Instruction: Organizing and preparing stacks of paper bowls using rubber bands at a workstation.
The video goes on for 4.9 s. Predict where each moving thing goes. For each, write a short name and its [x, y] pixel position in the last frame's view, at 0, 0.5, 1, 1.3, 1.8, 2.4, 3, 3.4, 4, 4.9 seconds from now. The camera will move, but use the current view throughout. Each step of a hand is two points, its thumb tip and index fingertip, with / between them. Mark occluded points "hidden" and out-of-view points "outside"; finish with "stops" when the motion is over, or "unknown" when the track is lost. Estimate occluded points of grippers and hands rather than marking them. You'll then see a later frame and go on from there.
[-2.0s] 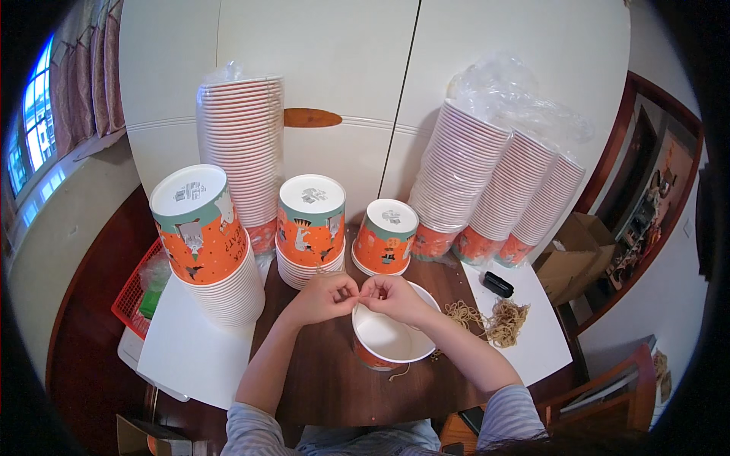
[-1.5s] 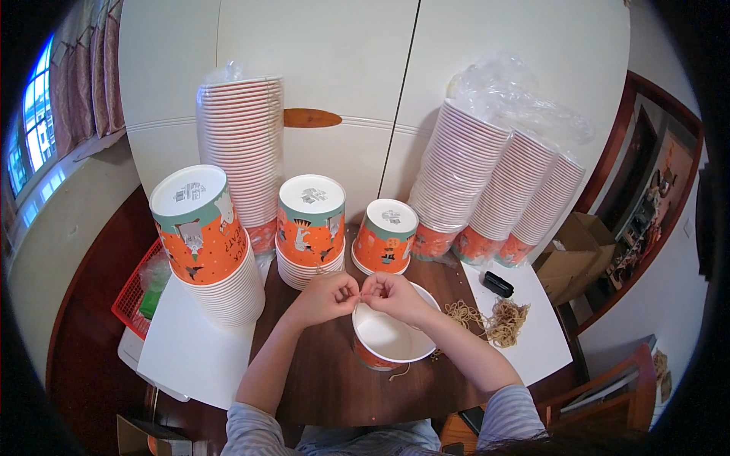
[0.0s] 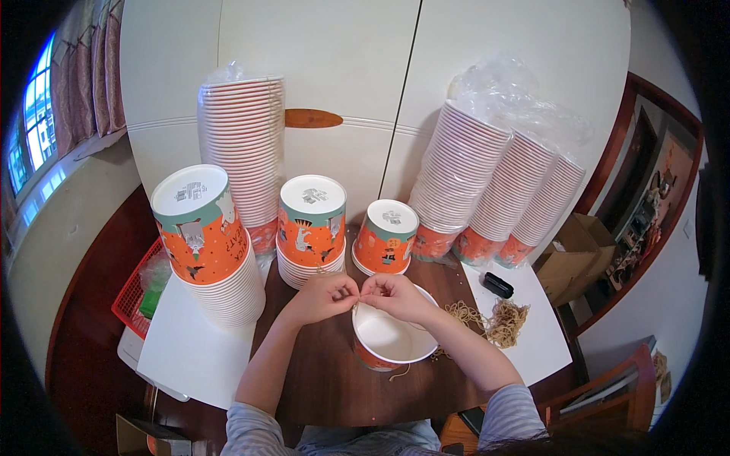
right hand: [361, 299]/[362, 297] [361, 301]/[364, 300] [364, 296]/[367, 295] [364, 296]/[367, 295] [366, 296]/[367, 295] [368, 299]/[367, 296] [365, 303]/[363, 293] [363, 296]/[363, 289] [357, 292]/[362, 281] [354, 295]/[355, 291]

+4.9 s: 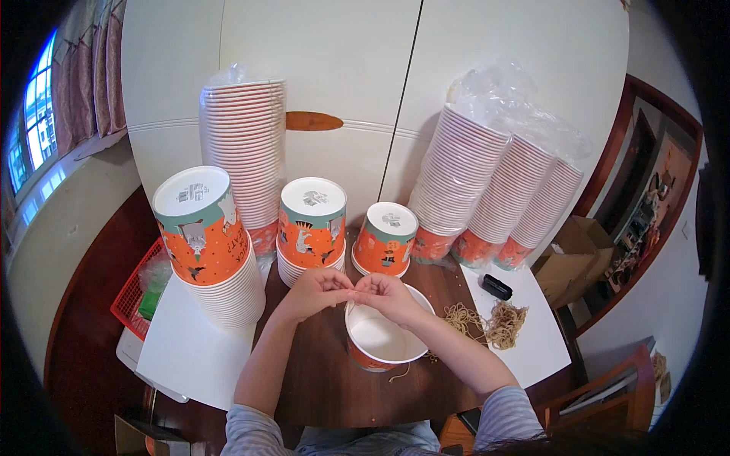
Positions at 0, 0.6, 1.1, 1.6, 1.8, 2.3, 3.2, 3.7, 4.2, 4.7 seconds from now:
orange paper bucket: [387, 333] [387, 333] [387, 333] [387, 333] [387, 338] [382, 326] [349, 330] [348, 332] [354, 333] [356, 334]
piece of tan twine: [351, 298] [349, 299] [350, 299] [351, 301] [351, 313] [353, 375] [365, 381] [372, 376] [355, 387] [352, 392]
left hand: [351, 294]/[351, 288] [347, 288]/[348, 288] [349, 286]/[348, 288] [348, 295]/[347, 296] [346, 309]/[345, 308] [347, 383]/[347, 379] [361, 386]/[361, 382] [328, 375]/[326, 378] [351, 388]/[345, 385] [342, 390]/[355, 383]
right hand: [354, 296]/[355, 293] [351, 298]/[351, 298] [353, 302]/[353, 301] [361, 300]/[358, 301] [364, 317]/[363, 315] [374, 386]/[372, 379] [376, 387]/[370, 382] [397, 377]/[390, 374] [370, 399]/[367, 387] [360, 402]/[360, 396]

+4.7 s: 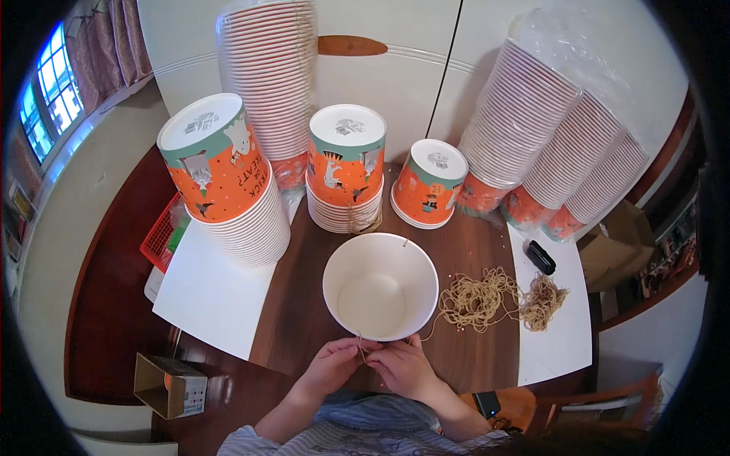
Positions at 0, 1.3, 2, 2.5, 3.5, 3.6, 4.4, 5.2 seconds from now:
orange paper bucket: [380, 287] [375, 291] [380, 288] [380, 289] [386, 307] [387, 312] [360, 130] [345, 134]
piece of tan twine: [364, 353] [365, 351] [355, 347] [361, 339] hidden hidden [404, 183] [366, 223]
left hand: [354, 349]/[369, 343] [356, 349]/[361, 349] [348, 329]/[347, 332] [338, 322]/[344, 322] [296, 308]/[301, 288] [298, 305]/[303, 284] [325, 175]/[299, 135] [335, 179]/[303, 146]
right hand: [370, 365]/[371, 359] [368, 367]/[372, 365] [365, 371]/[370, 372] [371, 363]/[374, 363] [418, 318]/[418, 310] [422, 315]/[421, 307] [402, 131]/[401, 138] [379, 137]/[372, 139]

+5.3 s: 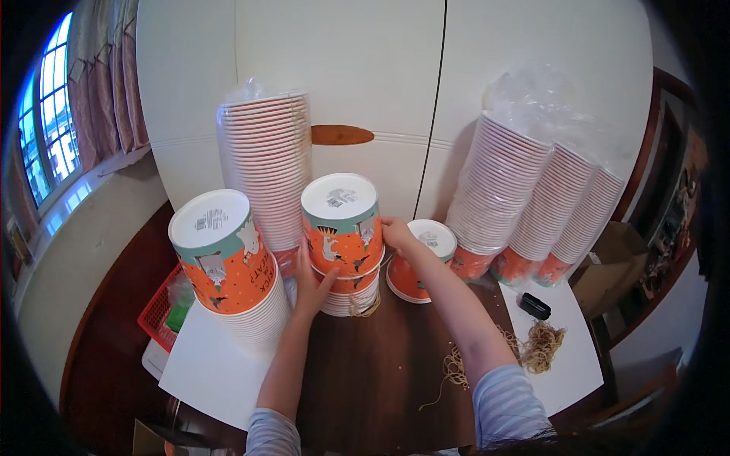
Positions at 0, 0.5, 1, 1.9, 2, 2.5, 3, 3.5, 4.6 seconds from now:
orange paper bucket: [342, 225] [344, 237] stops
orange paper bucket: [423, 255] [423, 255] [423, 255] [423, 255] [423, 255] [418, 259] [426, 281] [437, 292] [497, 273]
short stack of orange paper buckets: [408, 300] [408, 300] [408, 300] [408, 300] [408, 300] [408, 300] [415, 321] [410, 332] [406, 273]
left hand: [335, 267]/[303, 237] [343, 281]/[303, 248] [347, 283]/[305, 249] [342, 290]/[304, 261] [342, 290]/[304, 261] [326, 286]/[301, 266] [406, 330]/[406, 319] [397, 322]/[404, 317] [386, 314]/[389, 304]
right hand: [372, 224]/[365, 225] [373, 241]/[369, 237] [373, 241]/[366, 237] [376, 247]/[369, 246] [376, 249]/[369, 248] [427, 266]/[431, 247] [441, 283]/[442, 281] [471, 289]/[472, 288] [543, 281]/[536, 270]

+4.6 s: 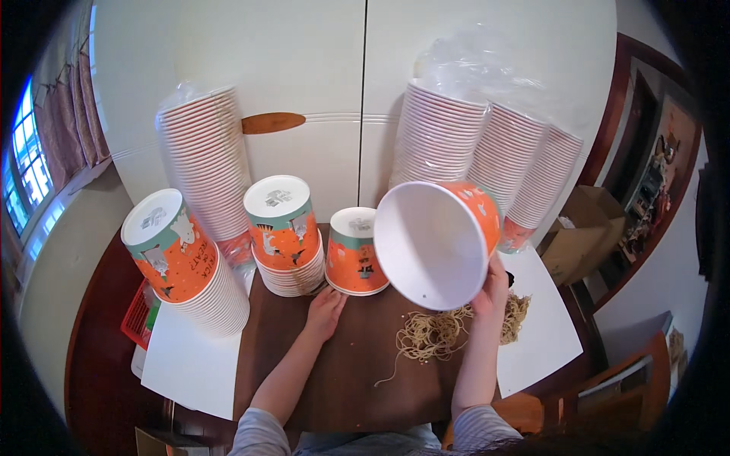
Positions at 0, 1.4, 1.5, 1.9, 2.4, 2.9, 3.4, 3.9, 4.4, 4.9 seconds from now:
orange paper bucket: [439, 243] [318, 295] [320, 293] [321, 306] [316, 296] stops
piece of tan twine: [390, 377] [387, 378] [389, 378] [385, 369] [379, 353] [371, 334] [373, 329] [366, 326] [363, 328] [370, 298]
left hand: [338, 293]/[341, 282] [271, 291]/[279, 276] [275, 293]/[282, 279] [277, 297]/[283, 282] [340, 320]/[332, 303] [363, 328]/[360, 329] [369, 331]/[367, 336] [365, 333]/[364, 331] [360, 334]/[359, 330] [365, 324]/[354, 313]
right hand: [493, 249]/[484, 238] [382, 380]/[375, 366] [384, 384]/[376, 372] [364, 363]/[367, 355] [364, 362]/[365, 357] [382, 338]/[378, 330] [380, 333]/[380, 328] [376, 330]/[373, 322] [373, 333]/[371, 327] [379, 304]/[379, 301]

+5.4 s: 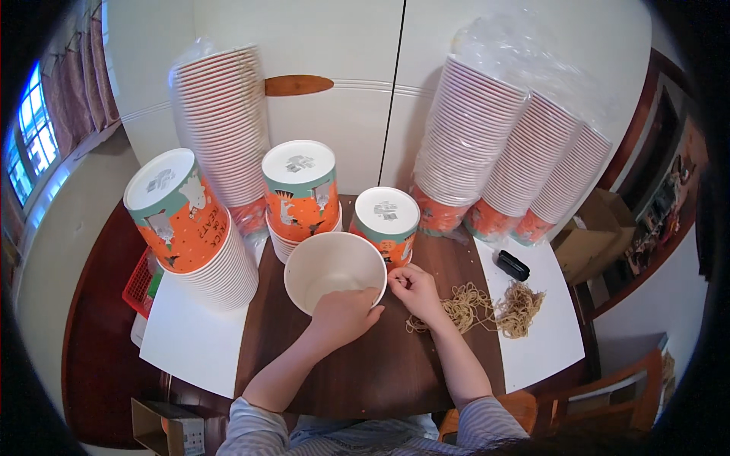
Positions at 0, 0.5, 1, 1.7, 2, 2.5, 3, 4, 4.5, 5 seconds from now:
orange paper bucket: [335, 274] [328, 272] [356, 281] [355, 282] [356, 281] [357, 281] [354, 281] [331, 295] stops
piece of tan twine: [390, 277] [380, 278] [388, 277] [387, 278] [387, 280] [387, 283] [380, 283] [372, 311] [377, 300] [389, 302]
left hand: [381, 308]/[372, 300] [356, 295]/[357, 285] [360, 300]/[363, 289] [356, 302]/[361, 289] [361, 303]/[365, 291] [360, 306]/[366, 293] [367, 312]/[372, 300] [369, 318]/[369, 312] [369, 312]/[367, 310] [354, 291]/[357, 296]
right hand: [390, 281]/[391, 276] [390, 278]/[391, 276] [394, 281]/[396, 276] [392, 282]/[395, 279] [392, 284]/[395, 279] [393, 286]/[398, 282] [395, 288]/[399, 283] [384, 316]/[381, 308] [383, 312]/[381, 294] [400, 304]/[402, 289]

